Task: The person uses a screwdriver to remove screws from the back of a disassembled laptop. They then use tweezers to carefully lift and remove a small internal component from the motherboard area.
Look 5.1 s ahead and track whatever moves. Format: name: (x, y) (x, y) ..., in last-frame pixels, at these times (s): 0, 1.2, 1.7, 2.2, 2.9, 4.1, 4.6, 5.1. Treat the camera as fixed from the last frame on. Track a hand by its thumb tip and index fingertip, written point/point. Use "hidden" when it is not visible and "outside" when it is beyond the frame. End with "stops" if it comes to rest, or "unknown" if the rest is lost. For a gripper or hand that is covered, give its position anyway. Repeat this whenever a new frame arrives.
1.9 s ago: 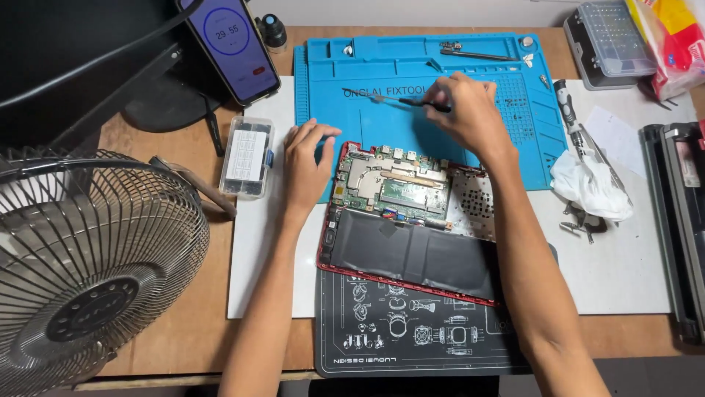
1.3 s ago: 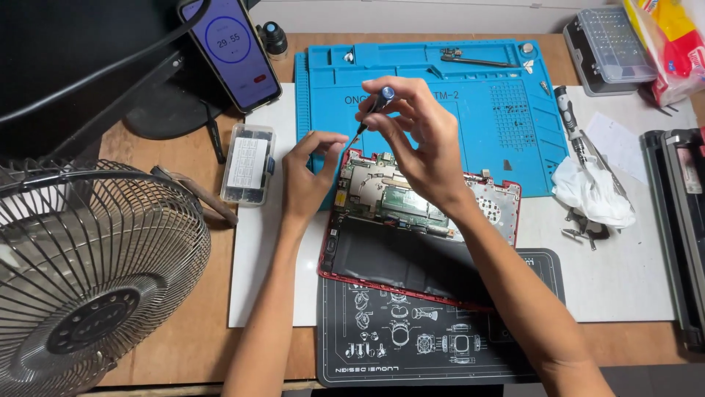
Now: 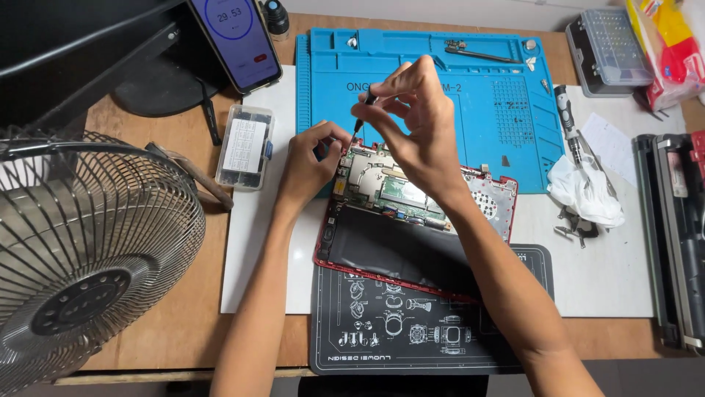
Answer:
black precision screwdriver with blue cap: (360, 121) (369, 116) (370, 108) (381, 106) (387, 49) (382, 39) (379, 39) (402, 60)
left hand: (335, 142)/(348, 150) (342, 145)/(347, 150) (341, 151)/(351, 152) (347, 153)/(352, 150) (361, 137)/(351, 129) (356, 132)/(352, 141) stops
right hand: (356, 110)/(382, 97) (360, 111)/(381, 89) (359, 115)/(381, 82) (386, 81)/(411, 36) outside outside outside (408, 36)/outside

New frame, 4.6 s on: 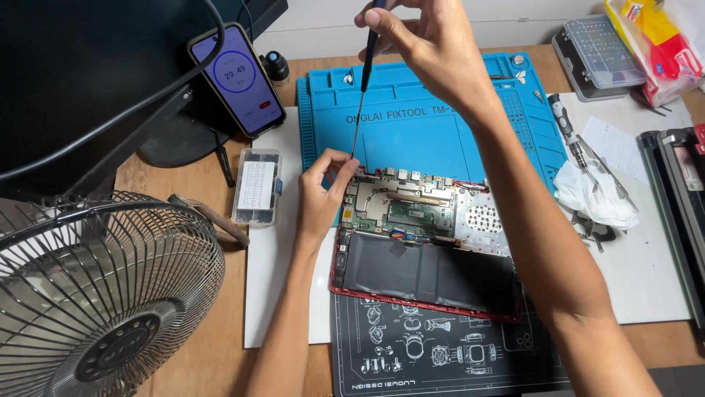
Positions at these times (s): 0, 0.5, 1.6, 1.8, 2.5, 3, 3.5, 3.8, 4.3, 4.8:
black precision screwdriver with blue cap: (365, 82) (391, 99) (527, 102) (565, 94) (455, 178) (483, 185) (605, 161) (529, 158) (503, 201) (664, 249)
left hand: (355, 162)/(355, 169) (354, 163)/(355, 169) (336, 118)/(335, 123) (333, 101)/(334, 99) (340, 190)/(346, 184) (354, 216)/(351, 223) (363, 219)/(356, 223) (361, 218)/(358, 221) (392, 228)/(387, 231) (409, 241)/(403, 237)
right hand: (370, 21)/outside (390, 76)/(426, 30) (461, 102)/(480, 84) (472, 100)/(483, 82) (389, 172)/(405, 155) (411, 161)/(422, 142) (470, 135)/(461, 115) (459, 157)/(449, 141) (443, 197)/(425, 176) (606, 209)/(604, 180)

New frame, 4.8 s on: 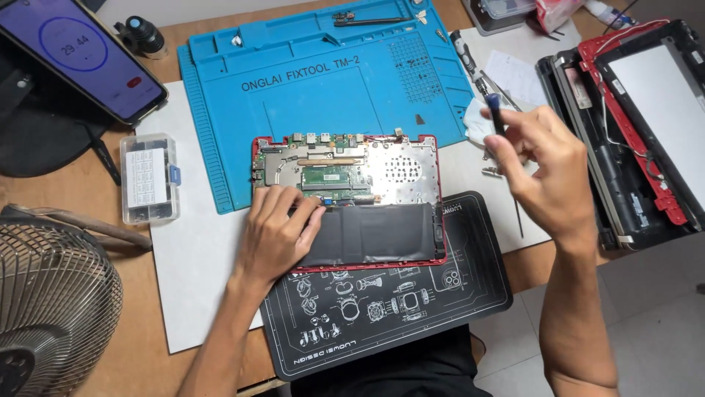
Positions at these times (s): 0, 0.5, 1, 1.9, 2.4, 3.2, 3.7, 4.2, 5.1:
black precision screwdriver with blue cap: (506, 163) (463, 189) stops
opened red laptop base with motherboard and battery: (349, 201) (351, 204) (349, 202) (307, 99) (307, 98) (330, 153) (328, 156) (333, 158) (334, 156)
crumpled white tissue: (485, 119) (485, 119) (485, 119) (485, 119) (485, 119) (485, 119) (485, 119) (485, 119) (523, 58)
left hand: (322, 207)/(313, 204) (268, 186)/(256, 178) (266, 188)/(253, 179) (256, 180)/(232, 176) (257, 178)/(230, 176) (269, 193)/(249, 174) (255, 192)/(227, 170) (269, 193)/(239, 168) (270, 193)/(246, 169)
right hand: (491, 138)/(486, 109) (449, 165)/(453, 160) (424, 176)/(442, 180) outside outside (378, 102)/(391, 76) (379, 122)/(395, 99) (496, 143)/(517, 103) (521, 117)/(519, 98)

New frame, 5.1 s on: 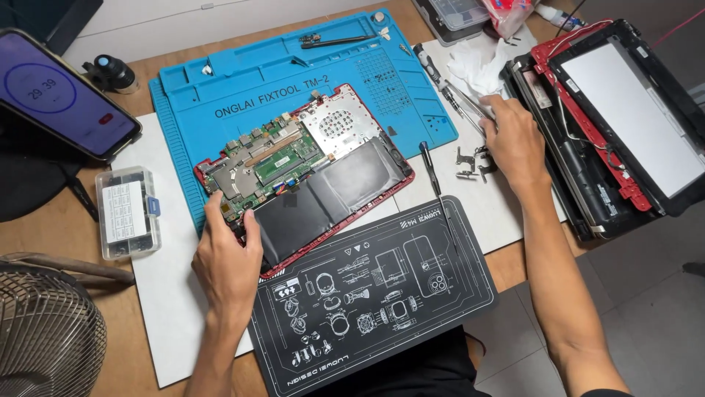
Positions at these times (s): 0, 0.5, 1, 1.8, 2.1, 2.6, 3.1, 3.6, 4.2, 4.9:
long metal tweezers: (475, 106) (492, 94) (369, 113) (353, 130) (352, 130) (353, 126) (358, 131) (328, 144) (346, 131) (418, 85)
left hand: (247, 216)/(221, 195) (244, 210)/(228, 197) (310, 173)/(305, 177) (309, 175)/(310, 174) (306, 174)/(308, 171) (307, 176)/(307, 173) (271, 173)/(272, 165) (278, 183)/(277, 184) (273, 180)/(283, 177) (260, 194)/(258, 191)
right hand: (485, 122)/(482, 104) (518, 113)/(514, 102) (352, 129)/(358, 113) (341, 142)/(346, 131) (341, 143)/(345, 133) (342, 140)/(346, 128) (343, 145)/(352, 132) (317, 158)/(323, 143) (331, 142)/(340, 127) (407, 87)/(407, 79)

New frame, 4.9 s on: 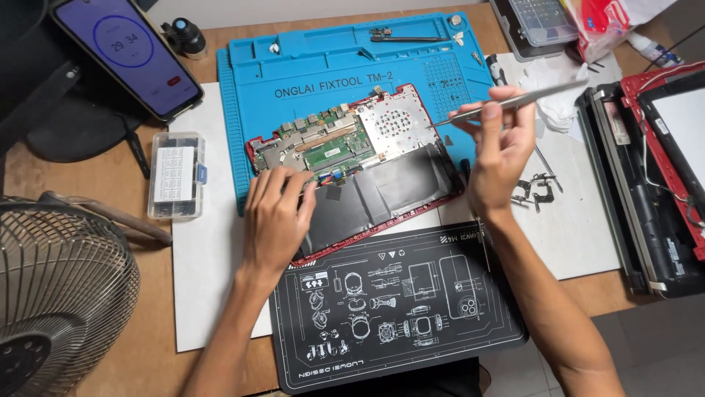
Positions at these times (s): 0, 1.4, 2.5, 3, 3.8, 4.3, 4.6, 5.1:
black precision screwdriver with blue cap: (479, 224) (450, 184) (221, 185) (224, 186) (245, 186) (241, 194) (256, 191) (256, 188)
long metal tweezers: (512, 101) hidden (477, 180) stops
left hand: (312, 184)/(310, 180) (270, 188)/(282, 188) (269, 207)/(273, 199) (267, 203)/(273, 197) (274, 199)/(281, 196) (272, 199)/(275, 190) stops
right hand: (494, 101)/(493, 92) (447, 177)/(445, 155) (240, 191)/(238, 159) (242, 190)/(244, 163) (268, 185)/(245, 188) (244, 205)/(221, 181) unknown

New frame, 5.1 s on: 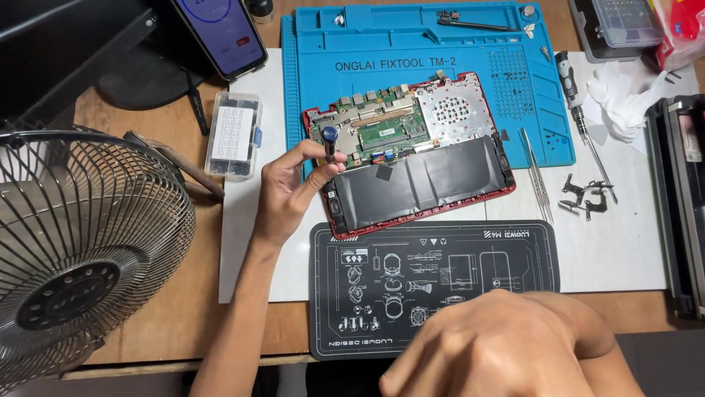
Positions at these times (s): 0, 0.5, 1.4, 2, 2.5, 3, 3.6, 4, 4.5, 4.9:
black precision screwdriver with blue cap: (331, 152) (319, 162) (327, 152) (327, 148) (376, 93) (390, 86) (477, 47) (552, 41) (566, 77) (567, 72)
left hand: (337, 166)/(338, 164) (333, 172)/(311, 168) (329, 178)/(341, 152) (309, 170)/(319, 177) (314, 169)/(322, 149) (325, 158)/(325, 158) (299, 48)/(306, 57) (315, 47)/(304, 58) (555, 70)/(555, 57) (562, 88)/(555, 94)
right hand: outside (294, 193)/(315, 142) (312, 167)/(320, 138) (325, 157)/(315, 133) (387, 82)/(425, 39) (410, 64)/(458, 24) (479, 20)/outside (558, 13)/outside (570, 48)/(595, 40) (565, 52)/(593, 46)

